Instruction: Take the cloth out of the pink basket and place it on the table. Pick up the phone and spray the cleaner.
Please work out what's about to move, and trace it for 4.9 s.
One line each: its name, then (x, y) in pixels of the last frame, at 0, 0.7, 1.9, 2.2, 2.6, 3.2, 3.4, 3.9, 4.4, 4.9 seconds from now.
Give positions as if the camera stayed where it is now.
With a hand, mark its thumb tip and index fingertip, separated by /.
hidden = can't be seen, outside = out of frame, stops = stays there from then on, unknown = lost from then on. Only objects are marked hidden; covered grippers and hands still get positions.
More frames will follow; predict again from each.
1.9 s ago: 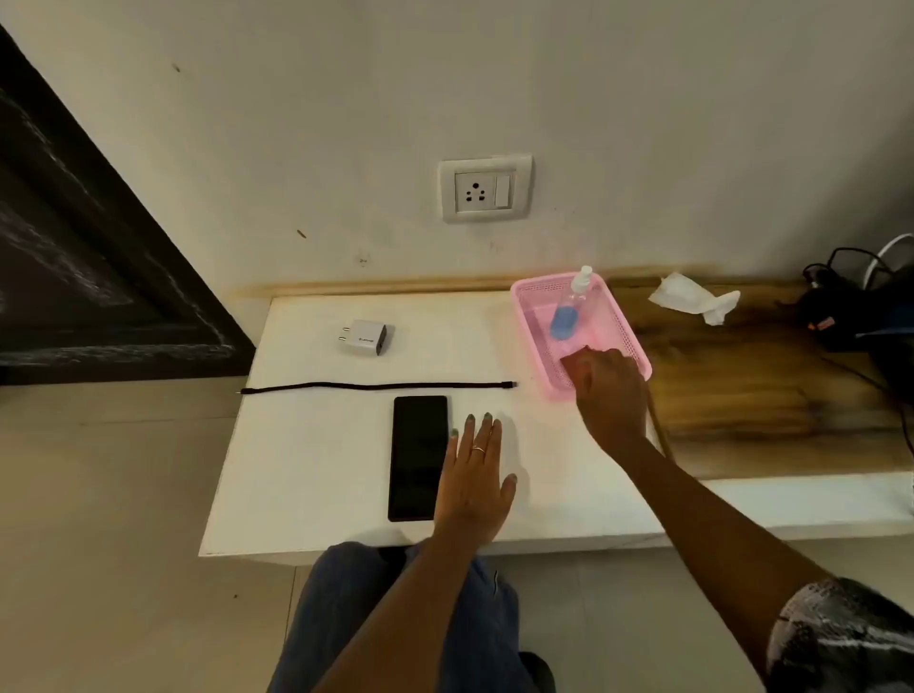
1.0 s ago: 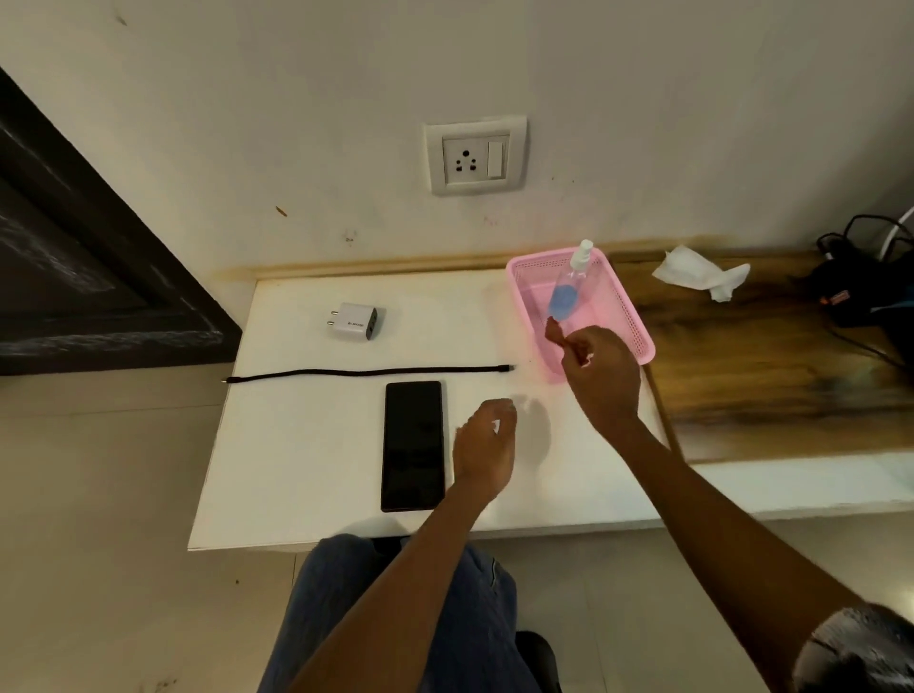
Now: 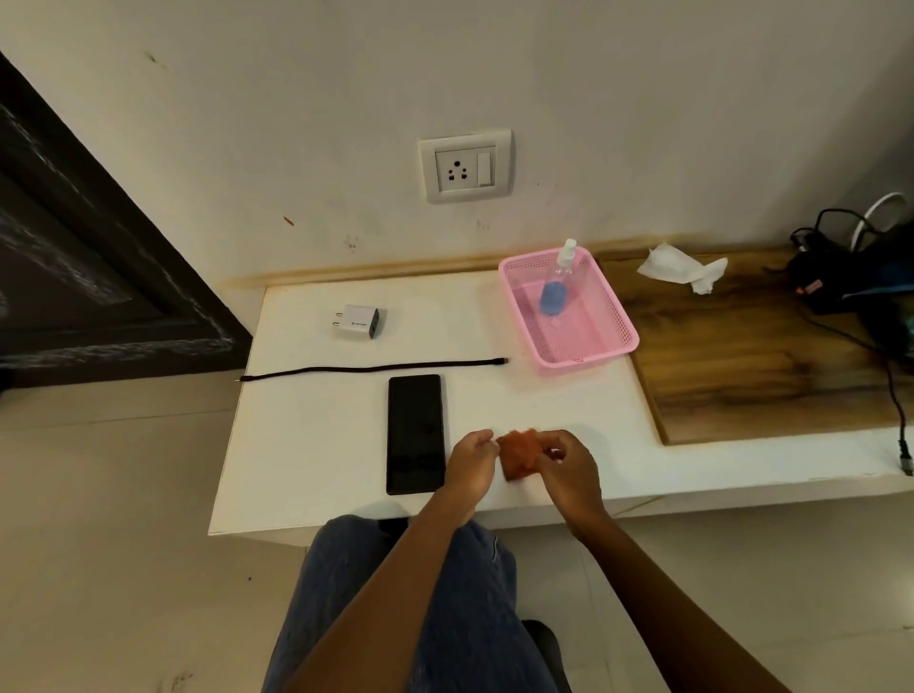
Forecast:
clear spray bottle of blue cleaner: (557, 283) (557, 281) (491, 364) (485, 393) (489, 406) (487, 390) (492, 388) (473, 421) (436, 522) (380, 602)
black smartphone: (416, 433) (416, 433) (416, 429) (418, 426) (420, 432) (408, 421) (385, 423) (355, 447) (336, 461) (334, 461)
left hand: (491, 444)/(491, 431) (502, 428)/(494, 404) (430, 432)/(388, 414) (456, 431)/(377, 415) (453, 442)/(382, 418) (419, 416)/(404, 408) (343, 417)/(402, 408) (268, 451)/(370, 418) (224, 467)/(362, 428) (218, 466)/(367, 439)
right hand: (531, 440)/(537, 435) (544, 285)/(574, 265) (481, 372)/(508, 351) (475, 404)/(503, 381) (478, 417)/(507, 395) (475, 404)/(508, 376) (479, 401)/(517, 370) (458, 434)/(495, 390) (427, 489)/(423, 459) (338, 573)/(369, 441)

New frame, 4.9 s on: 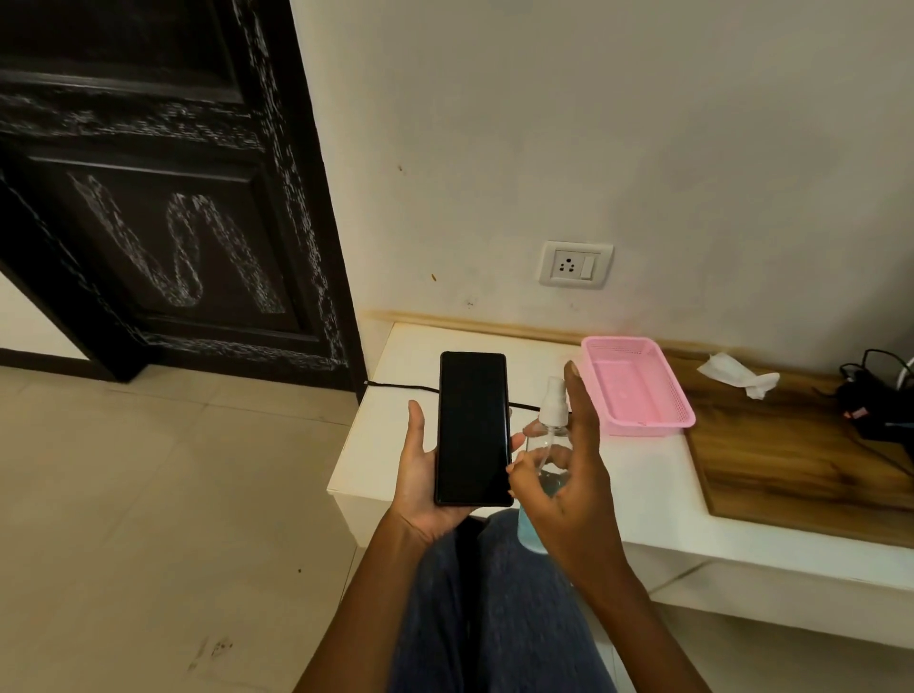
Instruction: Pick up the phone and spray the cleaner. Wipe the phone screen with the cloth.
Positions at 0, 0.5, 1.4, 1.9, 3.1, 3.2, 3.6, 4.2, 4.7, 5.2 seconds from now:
clear spray bottle of blue cleaner: (546, 469) (568, 429) (551, 458) (543, 509) (545, 455) (544, 453) (547, 459) stops
black smartphone: (474, 429) (478, 432) (472, 425) (468, 412) (483, 428) (484, 429) (485, 431) (485, 438) (487, 442) (483, 460)
left hand: (420, 403)/(499, 419) (427, 406)/(501, 418) (418, 403)/(491, 412) (412, 390)/(485, 397) (441, 405)/(505, 418) (441, 405)/(505, 419) (445, 407)/(507, 422) (447, 413)/(505, 428) (451, 416)/(508, 433) (441, 430)/(509, 444)
right hand: (513, 459)/(556, 379) (533, 403)/(561, 332) (522, 452)/(537, 384) (510, 503)/(523, 440) (532, 442)/(553, 424) (531, 441)/(552, 423) (534, 461)/(553, 434) (587, 483)/(589, 476) (584, 470)/(581, 484) (606, 467)/(613, 454)

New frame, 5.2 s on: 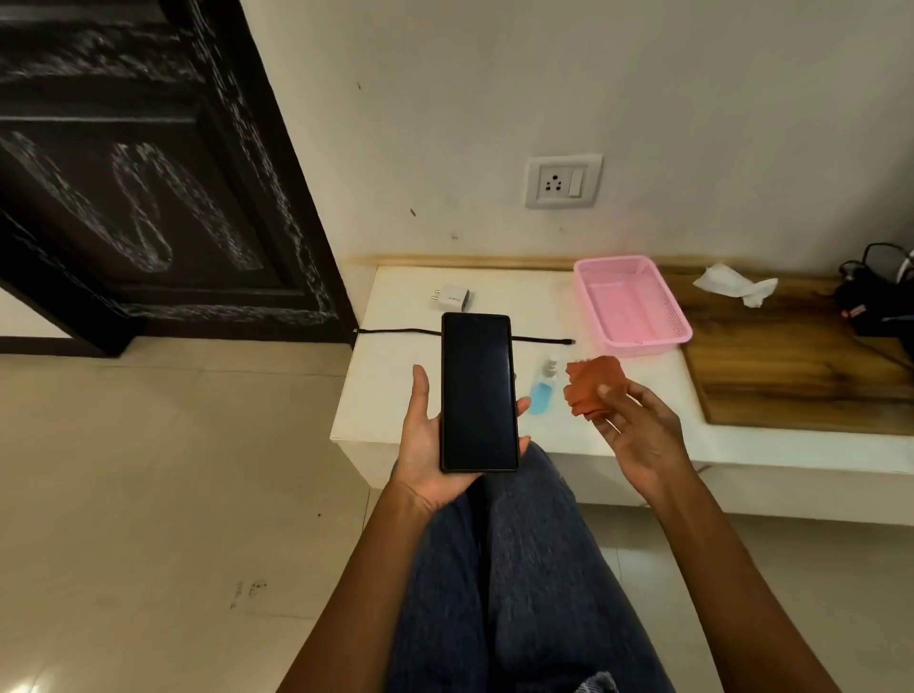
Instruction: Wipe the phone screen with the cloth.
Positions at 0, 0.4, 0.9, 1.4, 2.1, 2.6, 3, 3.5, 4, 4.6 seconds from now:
small orange cloth: (593, 386) (593, 373) (523, 338) (516, 346) (520, 337) (504, 336) (494, 328) (488, 332) (495, 336) (477, 323)
black smartphone: (478, 393) (483, 408) (494, 408) (499, 409) (497, 403) (493, 400) stops
left hand: (432, 367)/(504, 375) (430, 383)/(515, 388) (432, 382)/(520, 392) (459, 385)/(526, 395) (459, 379)/(521, 390) (455, 376)/(519, 384) (461, 375)/(523, 385) (456, 376)/(519, 383) stops
right hand: (603, 388)/(610, 374) (592, 351)/(606, 350) (531, 345)/(528, 310) (537, 384)/(522, 329) (533, 375)/(530, 325) (520, 357)/(511, 321) (517, 346)/(504, 319) (526, 365)/(502, 330) (526, 366)/(510, 329) (505, 359)/(486, 322)

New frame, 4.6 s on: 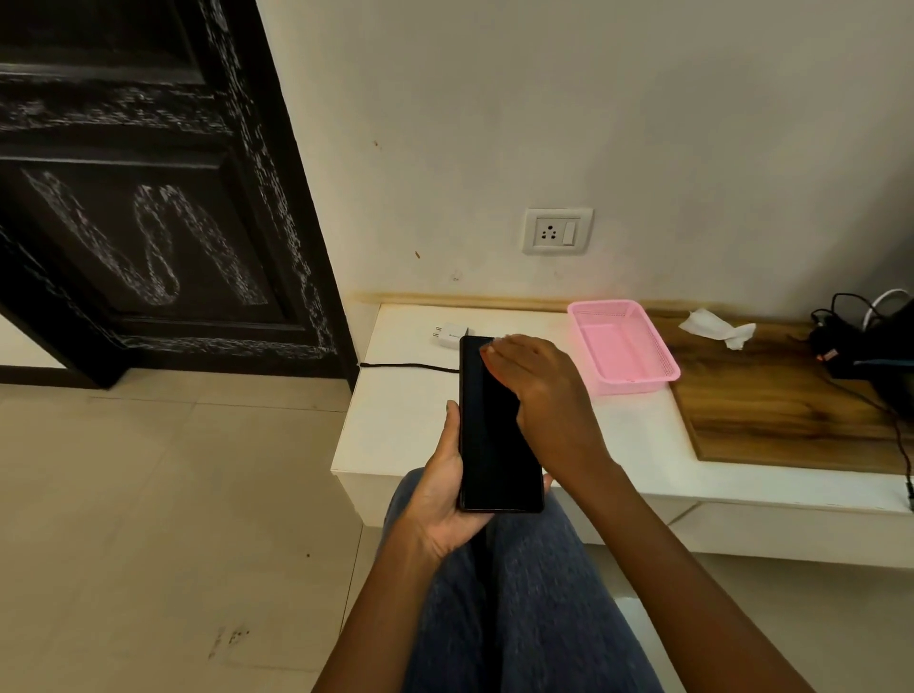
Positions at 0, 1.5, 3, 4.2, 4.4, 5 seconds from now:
small orange cloth: (487, 353) (481, 365) (489, 379) (482, 382) (472, 409) (497, 389)
left hand: (462, 403)/(520, 411) (470, 404)/(524, 416) (482, 407)/(532, 417) (468, 401)/(521, 409) (456, 403)/(515, 415) (464, 403)/(521, 420)
right hand: (511, 388)/(494, 354) (507, 402)/(490, 365) (492, 425)/(489, 386) (514, 417)/(498, 380) (479, 416)/(466, 392) (527, 427)/(505, 384)

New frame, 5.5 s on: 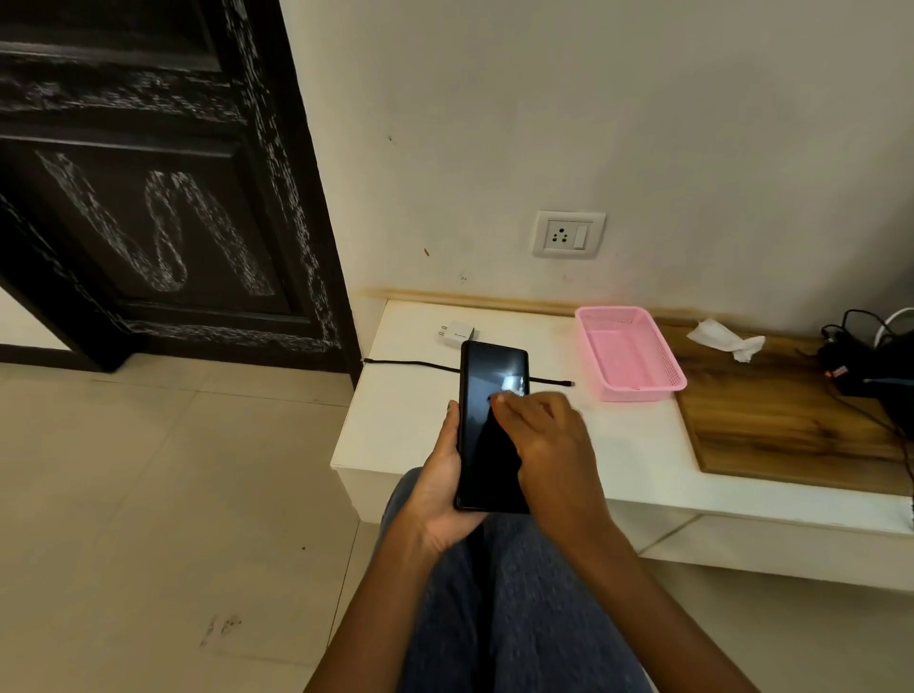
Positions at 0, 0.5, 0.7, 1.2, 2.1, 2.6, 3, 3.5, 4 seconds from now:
small orange cloth: (498, 403) (500, 417) (516, 396) (499, 415) (506, 396) (506, 402) (507, 396) (505, 420) (498, 432)
left hand: (460, 404)/(516, 417) (453, 406)/(510, 414) (457, 403)/(512, 412) (451, 404)/(509, 413) (452, 403)/(510, 412) (450, 405)/(506, 413) (451, 406)/(508, 416) (444, 405)/(506, 419) (435, 405)/(496, 418)
right hand: (523, 431)/(506, 400) (527, 463)/(507, 417) (529, 416)/(513, 392) (519, 456)/(505, 412) (533, 443)/(506, 394) (518, 426)/(510, 386) (525, 420)/(515, 385) (520, 455)/(507, 410) (512, 447)/(501, 418)

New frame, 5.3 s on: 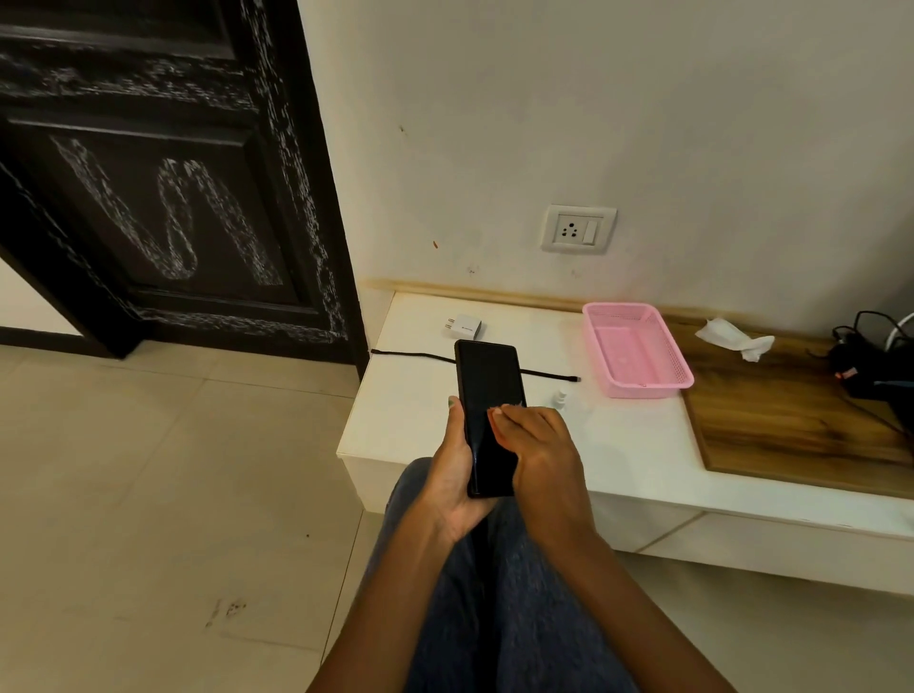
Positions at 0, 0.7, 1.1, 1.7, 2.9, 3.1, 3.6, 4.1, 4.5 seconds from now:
small orange cloth: (496, 424) (487, 439) (491, 441) (484, 434) (470, 444) (466, 463) (485, 468) (495, 467) (477, 458)
black smartphone: (493, 416) (486, 419) (497, 415) (500, 414) (485, 416) (480, 420) (463, 413) (463, 411) (481, 415)
left hand: (460, 398)/(522, 417) (451, 398)/(514, 418) (466, 397)/(527, 417) (471, 400)/(519, 412) (459, 400)/(515, 416) (453, 406)/(513, 424) (428, 402)/(487, 401) (427, 397)/(483, 400) (443, 400)/(511, 414)
right hand: (501, 444)/(494, 412) (489, 474)/(481, 438) (507, 466)/(489, 430) (498, 503)/(474, 463) (493, 432)/(474, 398) (440, 476)/(427, 455) (505, 507)/(485, 471) (511, 491)/(495, 461) (470, 491)/(457, 469)

